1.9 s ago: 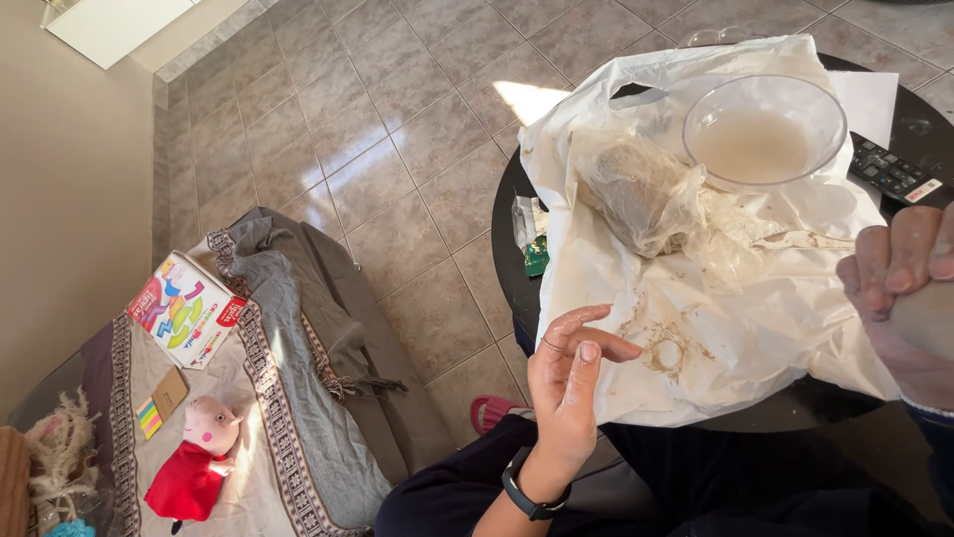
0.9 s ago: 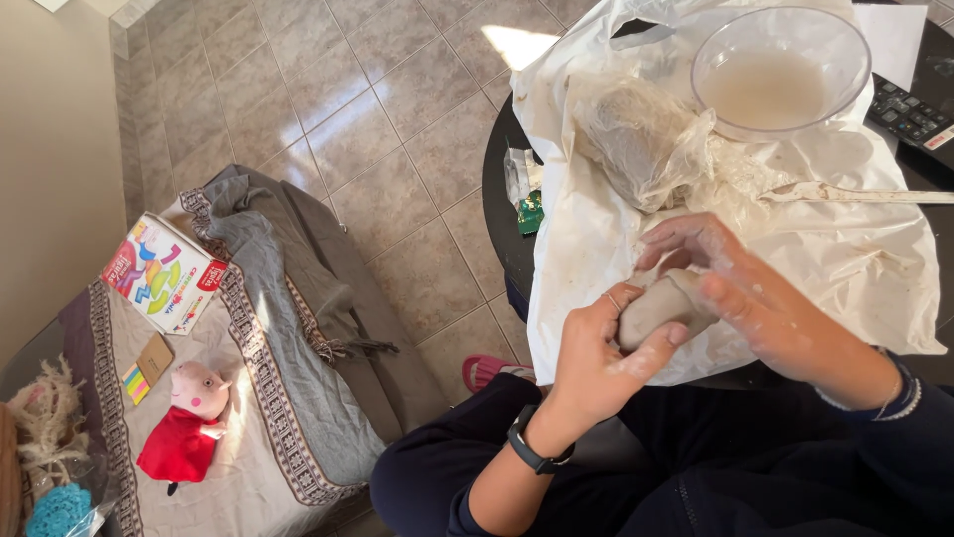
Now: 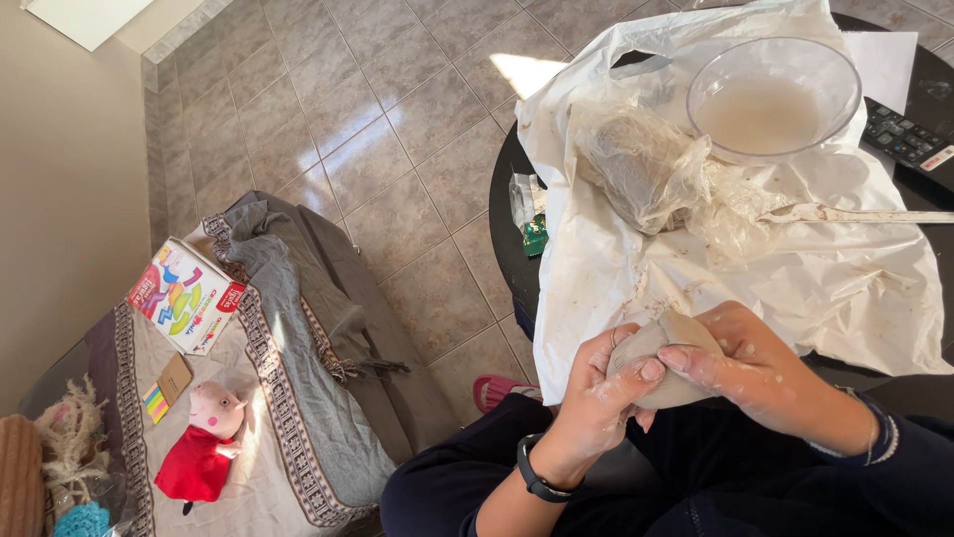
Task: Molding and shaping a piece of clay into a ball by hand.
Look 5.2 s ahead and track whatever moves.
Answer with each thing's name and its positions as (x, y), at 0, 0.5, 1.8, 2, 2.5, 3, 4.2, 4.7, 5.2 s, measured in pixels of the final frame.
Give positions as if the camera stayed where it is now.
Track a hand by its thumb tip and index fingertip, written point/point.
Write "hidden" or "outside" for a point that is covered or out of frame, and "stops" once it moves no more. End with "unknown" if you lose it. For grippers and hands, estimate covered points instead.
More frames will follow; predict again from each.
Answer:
large lump of grey clay: (665, 359) (681, 387) (672, 359) (675, 367) (669, 361) (670, 346) (649, 364) (651, 364) (652, 373)
left hand: (652, 363)/(663, 355) (656, 389)/(673, 372) (652, 366)/(664, 352) (657, 375)/(667, 363) (649, 368)/(657, 364) (638, 375)/(649, 330) (650, 357)/(637, 350) (643, 366)/(633, 358) (642, 367)/(638, 356)
right hand: (674, 362)/(661, 379) (698, 382)/(685, 395) (684, 385)/(690, 383) (700, 377)/(690, 369) (711, 374)/(720, 366) (692, 375)/(694, 368) (680, 364)/(670, 386) (655, 405)/(662, 402) (659, 402)/(660, 406)

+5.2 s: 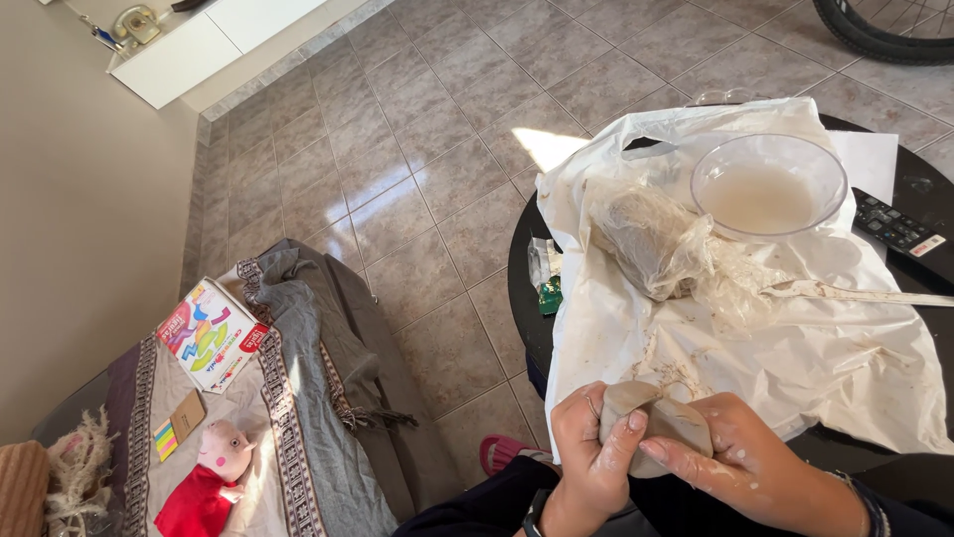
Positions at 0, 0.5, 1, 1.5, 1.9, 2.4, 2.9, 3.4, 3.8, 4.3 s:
large lump of grey clay: (651, 424) (654, 429) (647, 426) (625, 407) (597, 401) (584, 394) (586, 395) (588, 396) stops
small ball of grey clay: hidden hidden hidden (682, 398) (697, 389) (744, 337) (774, 337) (776, 320) (809, 342) hidden
left hand: (642, 415)/(638, 405) (640, 416)/(640, 409) (635, 413)/(630, 404) (621, 394)/(620, 383) (585, 382)/(598, 367) (567, 374)/(588, 359) (568, 374)/(590, 361) (570, 375)/(592, 363) (572, 375)/(594, 363) (580, 378)/(599, 369)
right hand: (658, 453)/(659, 459) (666, 461)/(661, 454) (668, 452)/(672, 440) (669, 429)/(673, 413) (683, 416)/(680, 405) (762, 330)/(699, 336) (780, 315)/(726, 280) (800, 296)/(743, 265) (872, 279)/(809, 333) (816, 278)/(835, 370)

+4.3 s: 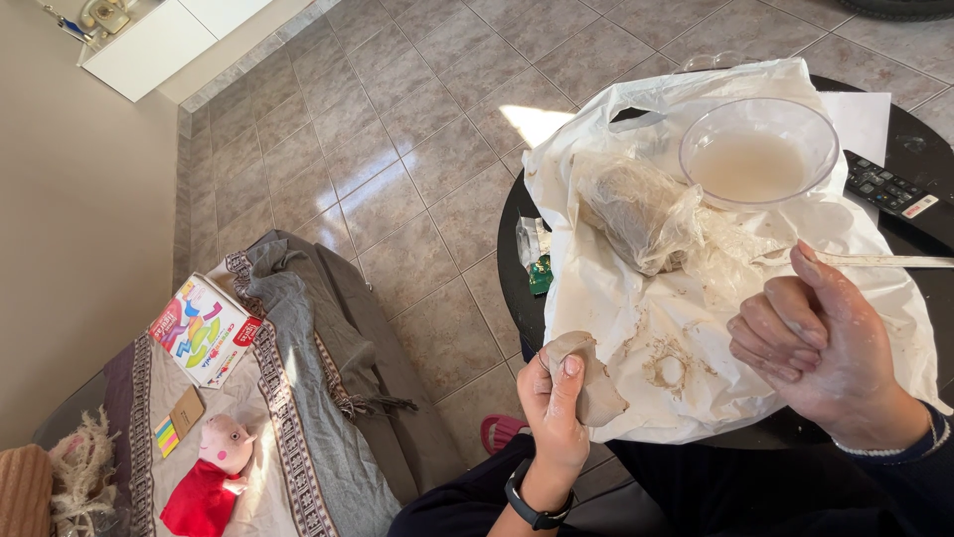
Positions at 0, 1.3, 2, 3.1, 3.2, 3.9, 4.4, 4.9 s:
right hand: (805, 245)/(826, 338) (798, 243)/(764, 303) (807, 248)/(825, 334) (783, 287)/(741, 247) (809, 271)/(757, 267) (846, 245)/(825, 350) (781, 262)/(718, 276) (766, 262)/(738, 252)

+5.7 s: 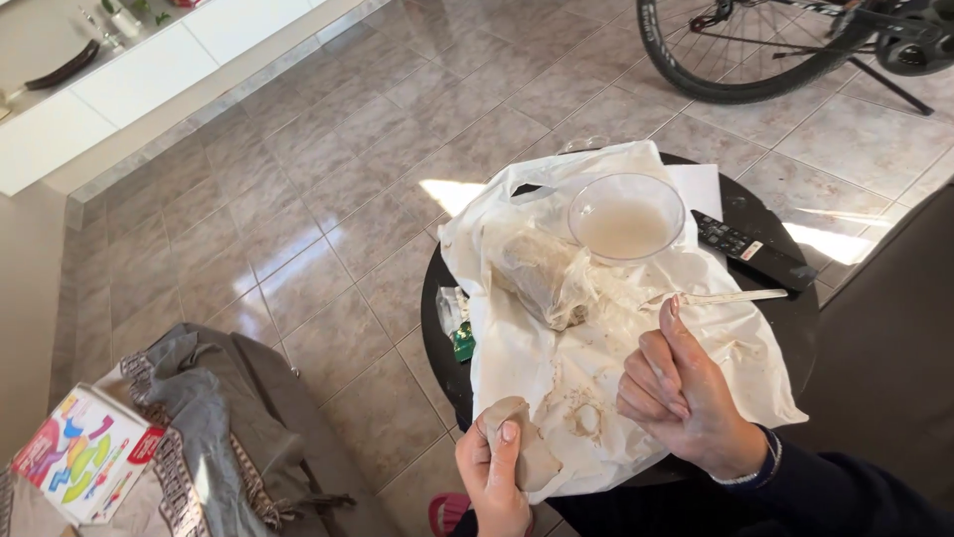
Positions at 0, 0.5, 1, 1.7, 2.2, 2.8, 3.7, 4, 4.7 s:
large lump of grey clay: (523, 446) (526, 440) (526, 439) (528, 439) (526, 442) (536, 433) (566, 463) (565, 468) (573, 473)
small ball of grey clay: (645, 357) (638, 355) (679, 363) (656, 367) (623, 328) (583, 389) (591, 443) (603, 453) (627, 445)
left hand: (507, 425)/(521, 409) (510, 420)/(527, 408) (510, 418)/(528, 410) (512, 419)/(531, 409) (512, 423)/(529, 413) (528, 445)/(546, 411) (596, 491)/(544, 468) (606, 495)/(556, 468) (629, 516)/(561, 470)
right hand: (674, 304)/(680, 386) (648, 317)/(622, 328) (673, 290)/(671, 349) (668, 297)/(634, 358) (664, 301)/(617, 294) (605, 402)/(557, 381) (553, 467)/(585, 441) (562, 457)/(598, 446) (598, 421)/(604, 423)

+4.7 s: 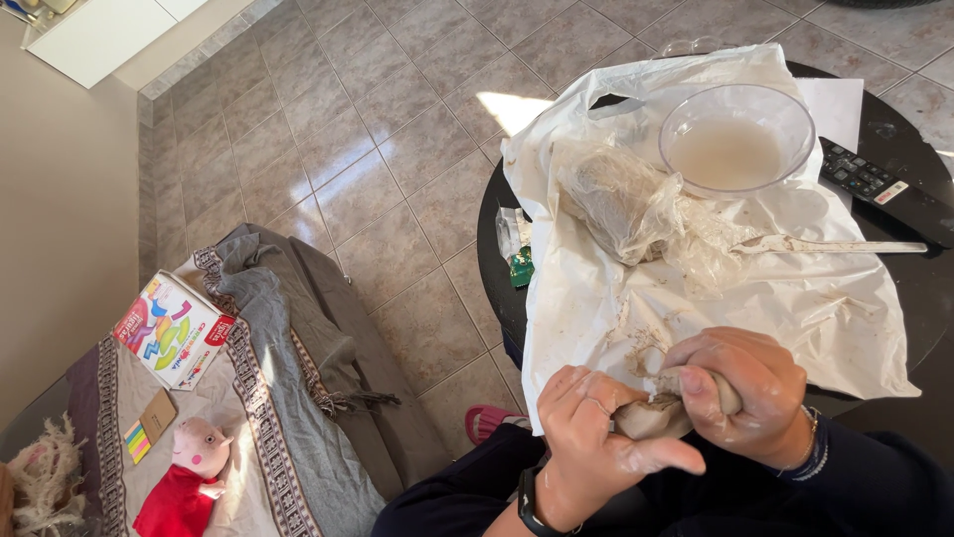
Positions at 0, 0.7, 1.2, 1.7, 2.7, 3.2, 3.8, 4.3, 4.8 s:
large lump of grey clay: (644, 416) (593, 385) (614, 362) (660, 358) hidden hidden hidden (622, 348) (622, 348)
small ball of grey clay: (713, 392) (777, 300) (799, 296) (803, 313) hidden hidden (632, 359) (721, 350) (660, 368)
left hand: (710, 467)/(627, 411) (581, 360)/(565, 374) (599, 349)/(584, 357) (673, 351)/(640, 344) (576, 327)/(641, 314) (581, 339)/(611, 376) (529, 369)/(521, 308) (568, 347)/(600, 297) (574, 348)/(643, 302)
right hand: (681, 364)/(684, 366) (830, 249)/(780, 272) (790, 267)/(777, 240) (788, 289)/(797, 265) (580, 389)/(560, 386) (621, 396)/(606, 377) (632, 333)/(601, 336) (695, 276)/(716, 343) (665, 373)/(622, 383)

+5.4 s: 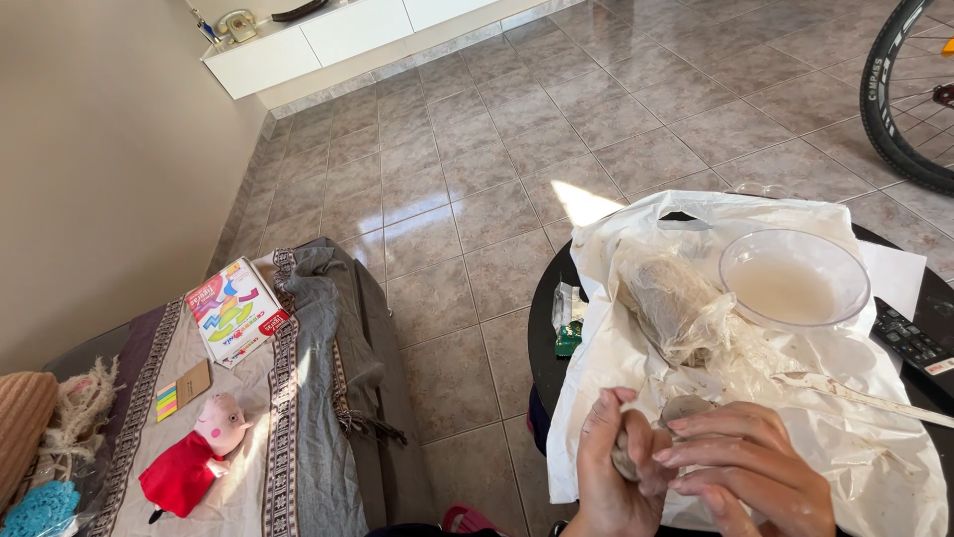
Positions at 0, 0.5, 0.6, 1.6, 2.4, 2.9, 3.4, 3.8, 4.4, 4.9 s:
small ball of grey clay: (628, 455) (684, 454) (687, 465) (746, 434) hidden hidden hidden (631, 480) (710, 434) (744, 483)
left hand: (599, 395)/(626, 399) (675, 460)/(646, 399) (698, 458)/(622, 398) (589, 412)/(621, 367) (596, 419)/(676, 386) (606, 414)/(670, 403) (537, 528)/(565, 459) (502, 424)/(515, 355) (548, 423)/(573, 360) (579, 425)/(613, 370)
right hand: (692, 478)/(679, 481) (720, 461)/(682, 376) (724, 442)/(683, 370) (719, 431)/(712, 436) (634, 514)/(621, 470) (645, 484)/(621, 434) (635, 452)/(618, 399) (602, 503)/(605, 434) (743, 399)/(699, 399) (735, 413)/(742, 480)

